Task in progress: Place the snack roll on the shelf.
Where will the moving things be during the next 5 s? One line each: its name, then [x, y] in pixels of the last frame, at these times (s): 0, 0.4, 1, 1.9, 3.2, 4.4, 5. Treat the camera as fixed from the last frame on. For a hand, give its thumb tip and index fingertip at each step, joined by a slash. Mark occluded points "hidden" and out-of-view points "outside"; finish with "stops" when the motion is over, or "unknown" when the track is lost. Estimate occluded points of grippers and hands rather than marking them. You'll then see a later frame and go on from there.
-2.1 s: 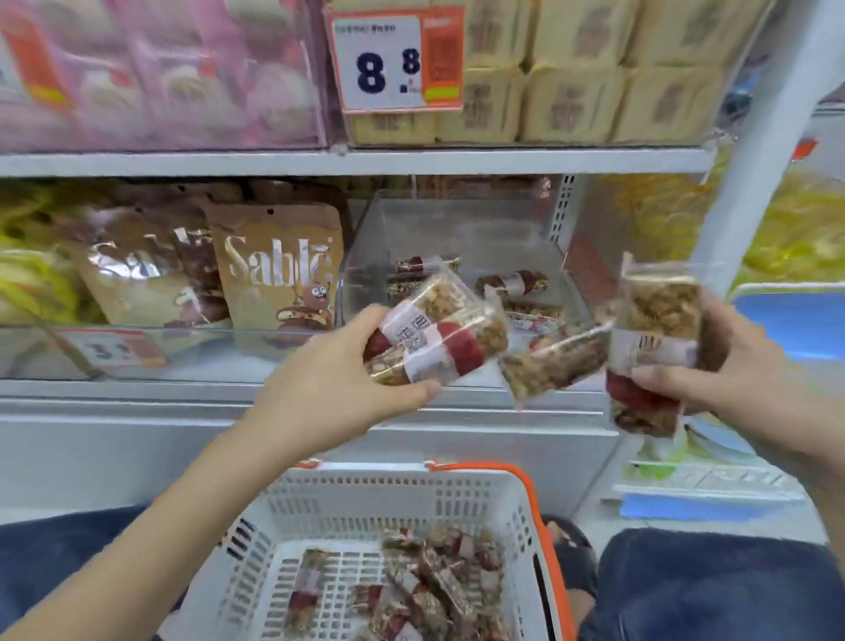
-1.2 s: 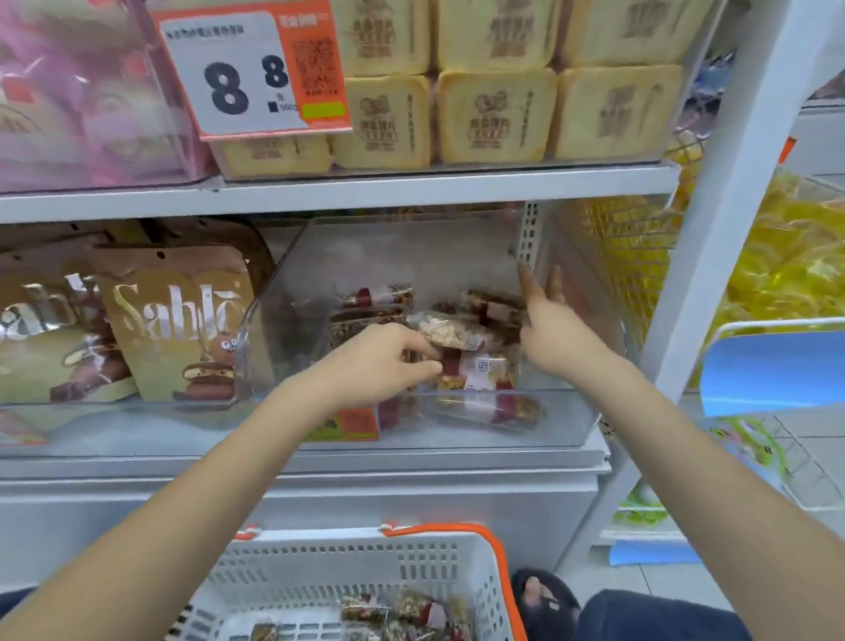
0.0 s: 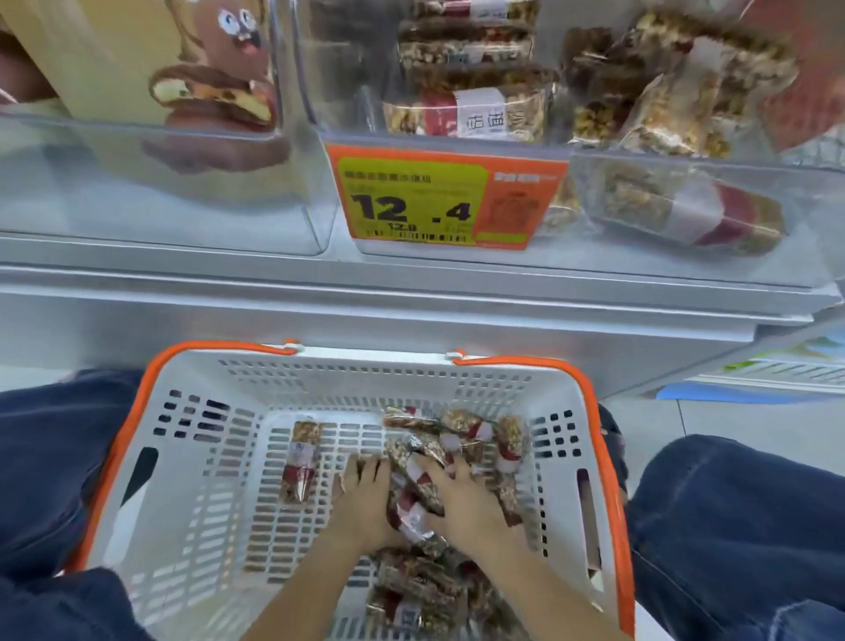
bunch of wrapped snack rolls: [415, 492] [422, 492] [439, 472] [649, 75] hidden hidden hidden
bunch of wrapped snack rolls: [420, 592] [420, 592] [420, 592] hidden [415, 568] [414, 578] [430, 570]
left hand: [412, 538]/[387, 453] [417, 543]/[404, 473] [412, 511]/[391, 454] [614, 132]/[554, 15] [398, 625]/[381, 517] [398, 639]/[380, 574] outside/[390, 575]
right hand: [425, 510]/[415, 449] [442, 494]/[428, 446] [481, 497]/[469, 438] [720, 138]/[716, 29] [438, 614]/[423, 509] [421, 586]/[445, 500] [449, 593]/[451, 488]

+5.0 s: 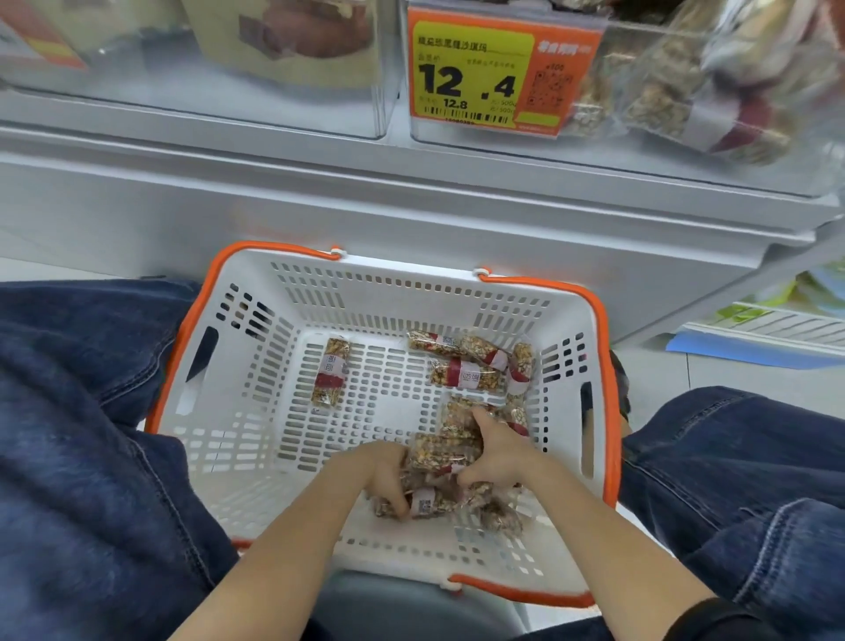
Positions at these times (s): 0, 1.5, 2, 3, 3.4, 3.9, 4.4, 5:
bunch of wrapped snack rolls: [440, 465] outside outside outside outside outside hidden hidden
wrapped snack roll with red label: [330, 371] [330, 371] [336, 359] [430, 373] [447, 369] [447, 357] outside outside
bunch of wrapped snack rolls: [473, 362] [473, 362] [469, 361] [462, 397] [464, 422] [470, 397] [805, 61] outside
left hand: [411, 514]/[404, 469] [535, 143]/[550, 107] [346, 370]/[321, 352] [420, 387]/[423, 355] [461, 400]/[444, 369] [434, 390]/[437, 325] [689, 28]/outside outside
right hand: [455, 480]/[464, 402] outside/[807, 27] [506, 381]/[490, 321] [477, 407]/[468, 355] [485, 422]/[466, 376] [493, 409]/[492, 381] outside outside

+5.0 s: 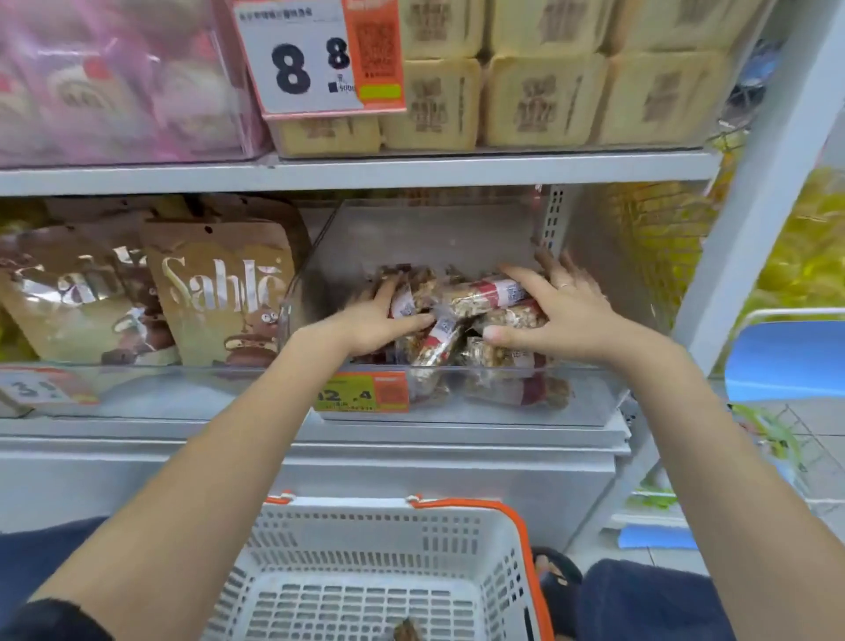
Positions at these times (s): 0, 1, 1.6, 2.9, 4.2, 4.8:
bunch of wrapped snack rolls: hidden outside outside [463, 311] hidden hidden
left hand: [434, 319]/[399, 272] outside/[388, 625] outside/[431, 637] [438, 320]/[429, 264] outside outside
right hand: [480, 336]/[497, 263] outside outside [527, 302]/[539, 237] outside outside

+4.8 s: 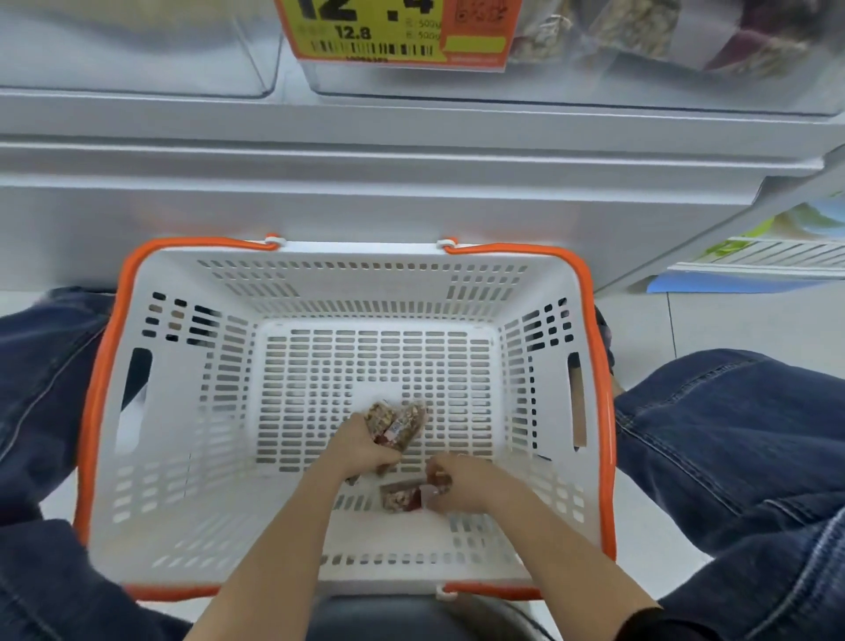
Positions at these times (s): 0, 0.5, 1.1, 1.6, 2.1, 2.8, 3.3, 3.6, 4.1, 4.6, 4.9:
pair of wrapped snack rolls: [393, 426] [391, 357] hidden hidden hidden outside hidden hidden hidden hidden hidden
wrapped snack roll with red label: [415, 492] [482, 424] outside outside hidden hidden hidden hidden hidden hidden hidden
left hand: [400, 458]/[377, 436] [395, 400]/[366, 352] unknown
right hand: [430, 499]/[428, 475] [496, 445]/[483, 410] outside outside outside outside outside unknown

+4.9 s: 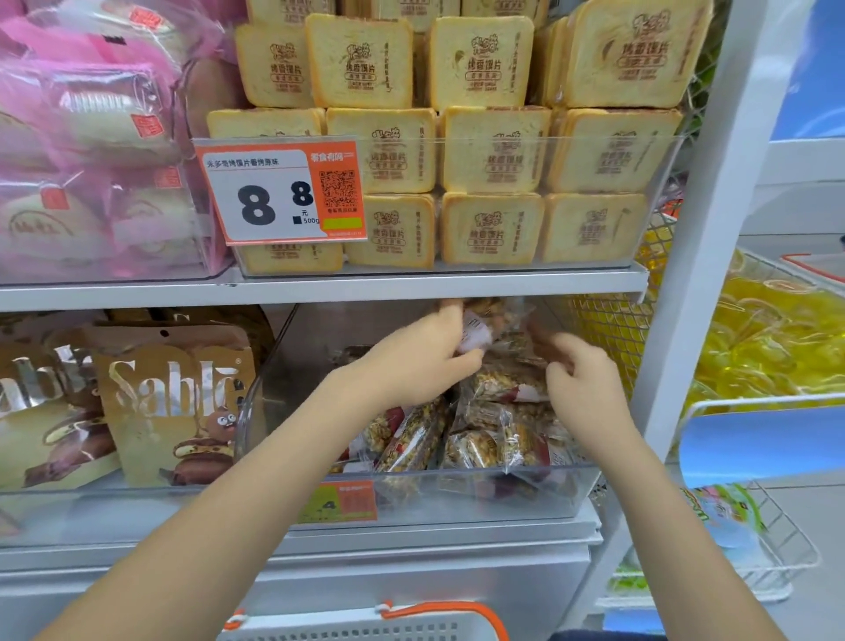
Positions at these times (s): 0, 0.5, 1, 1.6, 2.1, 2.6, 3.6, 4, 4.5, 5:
wrapped snack roll with red label: [411, 441] [411, 441] [424, 411] [520, 369] [507, 402] [470, 411] [470, 411] [470, 411] hidden hidden
wrapped snack roll with red label: hidden hidden [357, 382] [357, 382] [357, 382] [366, 384] [378, 387] [410, 367] [542, 370] [477, 386]
left hand: [481, 347]/[465, 318] [476, 305]/[481, 297] [429, 453]/[411, 391] [512, 422]/[511, 364] [521, 433]/[520, 345] [430, 406]/[440, 374] [388, 411]/[382, 360] [386, 426]/[378, 334] [520, 400]/[523, 340] [474, 414]/[445, 337]
right hand: [557, 363]/[524, 330] [482, 387]/[486, 330] [506, 372]/[513, 323] [569, 352]/[537, 330] [522, 384]/[513, 365] [485, 414]/[490, 361] [478, 392]/[488, 360] [491, 376]/[491, 351] [572, 381]/[577, 309] [504, 375]/[507, 344]

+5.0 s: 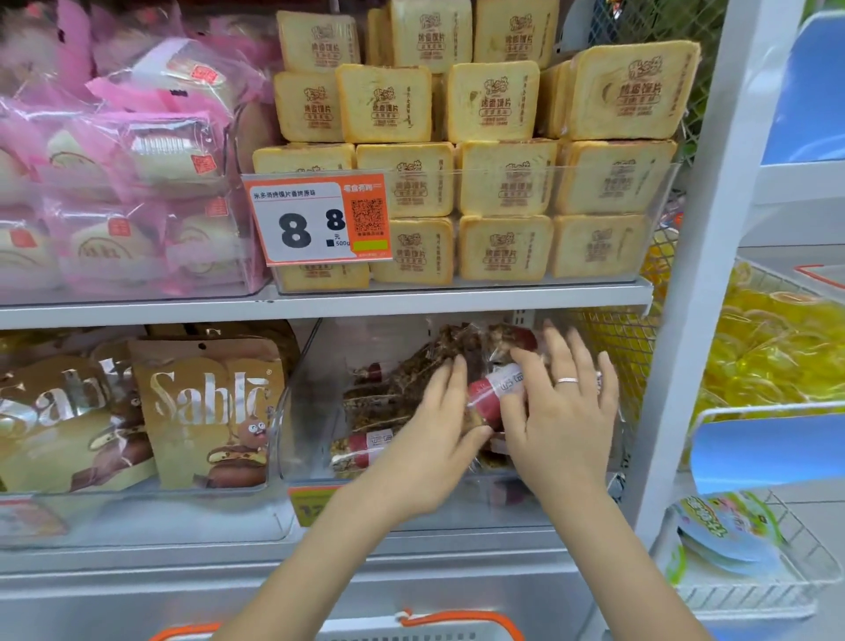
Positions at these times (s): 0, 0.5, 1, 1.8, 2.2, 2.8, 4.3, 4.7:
wrapped snack roll with red label: [376, 373] [383, 374] [375, 371] [381, 370] [399, 373] [395, 372] [398, 375] [388, 390]
left hand: [489, 420]/[461, 348] [361, 360]/[374, 340] [378, 379]/[374, 359] [412, 379]/[412, 378] [410, 401]/[390, 395] [359, 375]/[393, 355] [392, 395]/[383, 354] [380, 408]/[370, 380]
right hand: [517, 383]/[519, 354] [496, 372]/[502, 345] [502, 362]/[504, 332] stops

